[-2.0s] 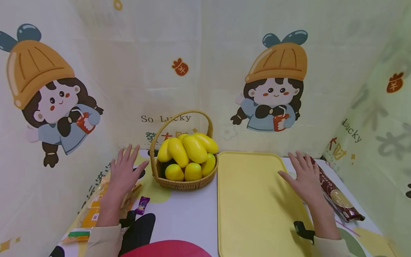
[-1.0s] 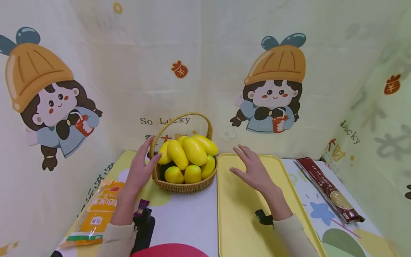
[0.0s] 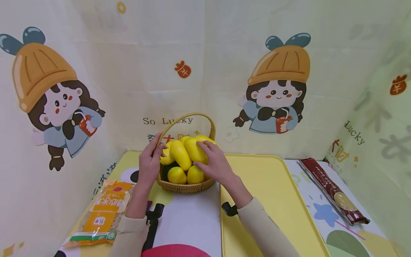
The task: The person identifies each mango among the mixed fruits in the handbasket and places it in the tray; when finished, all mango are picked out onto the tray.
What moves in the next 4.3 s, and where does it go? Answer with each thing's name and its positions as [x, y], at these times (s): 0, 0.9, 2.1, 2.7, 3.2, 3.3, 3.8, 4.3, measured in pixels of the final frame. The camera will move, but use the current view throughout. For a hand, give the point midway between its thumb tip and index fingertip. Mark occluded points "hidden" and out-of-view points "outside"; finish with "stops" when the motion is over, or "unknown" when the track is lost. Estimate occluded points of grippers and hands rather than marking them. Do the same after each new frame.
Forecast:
yellow mango: [195, 151] [197, 148] [240, 156] [230, 161] [227, 161] [227, 162] stops
right hand: [194, 154] [199, 149] [242, 158] [234, 162] [227, 161] [227, 162] [229, 159] [224, 150]

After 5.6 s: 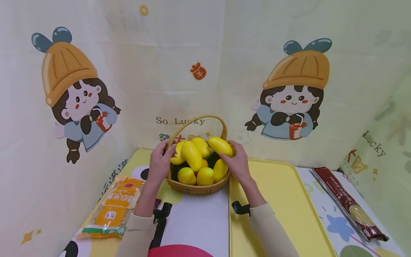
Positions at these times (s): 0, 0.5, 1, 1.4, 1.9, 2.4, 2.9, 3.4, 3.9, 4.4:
yellow mango: [220, 146] [236, 148] [251, 156] [254, 163] [252, 166] stops
right hand: [224, 148] [239, 151] [253, 159] [257, 164] [253, 165] [256, 166] [256, 164] [248, 159] [227, 159] [207, 158]

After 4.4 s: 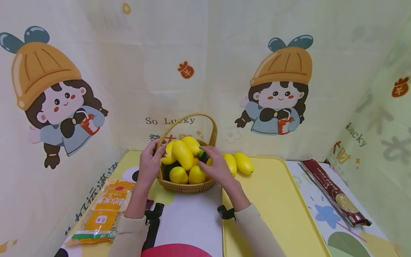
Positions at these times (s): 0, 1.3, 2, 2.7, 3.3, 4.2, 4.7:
yellow mango: [182, 154] [184, 149] [207, 146] [239, 149] [258, 153] [259, 163] [258, 163]
right hand: [198, 156] [185, 149] [208, 148] [241, 152] [260, 154] [264, 162] [264, 162]

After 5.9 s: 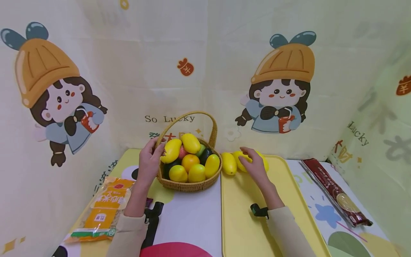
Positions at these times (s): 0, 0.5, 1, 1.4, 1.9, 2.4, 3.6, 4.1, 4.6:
yellow mango: [191, 143] [191, 143] [191, 143] [190, 142] [189, 142] [189, 141] [199, 142] [209, 143] [220, 146]
right hand: [240, 154] [222, 154] [206, 148] [193, 145] [189, 143] [189, 142] [202, 142] [213, 144] [224, 148]

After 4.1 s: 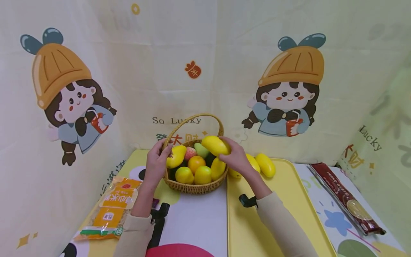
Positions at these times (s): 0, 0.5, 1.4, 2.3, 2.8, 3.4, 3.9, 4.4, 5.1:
yellow mango: [215, 146] [226, 149] [252, 152] [280, 156] [283, 165] stops
right hand: [219, 147] [230, 150] [257, 155] [286, 158] [289, 166] [289, 165] [291, 163] [280, 158] [247, 157]

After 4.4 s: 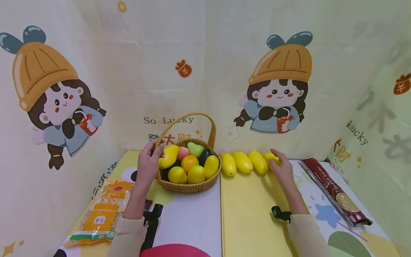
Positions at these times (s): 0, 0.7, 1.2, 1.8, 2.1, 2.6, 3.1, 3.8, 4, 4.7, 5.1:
yellow mango: [169, 156] [169, 156] [169, 156] [169, 156] [169, 156] [169, 156] [167, 158] [169, 160] [169, 159] [172, 158] [178, 156]
right hand: [272, 155] [239, 155] [219, 153] [194, 152] [188, 151] [175, 154] [169, 158] [170, 159] [170, 159] [173, 157] [179, 155]

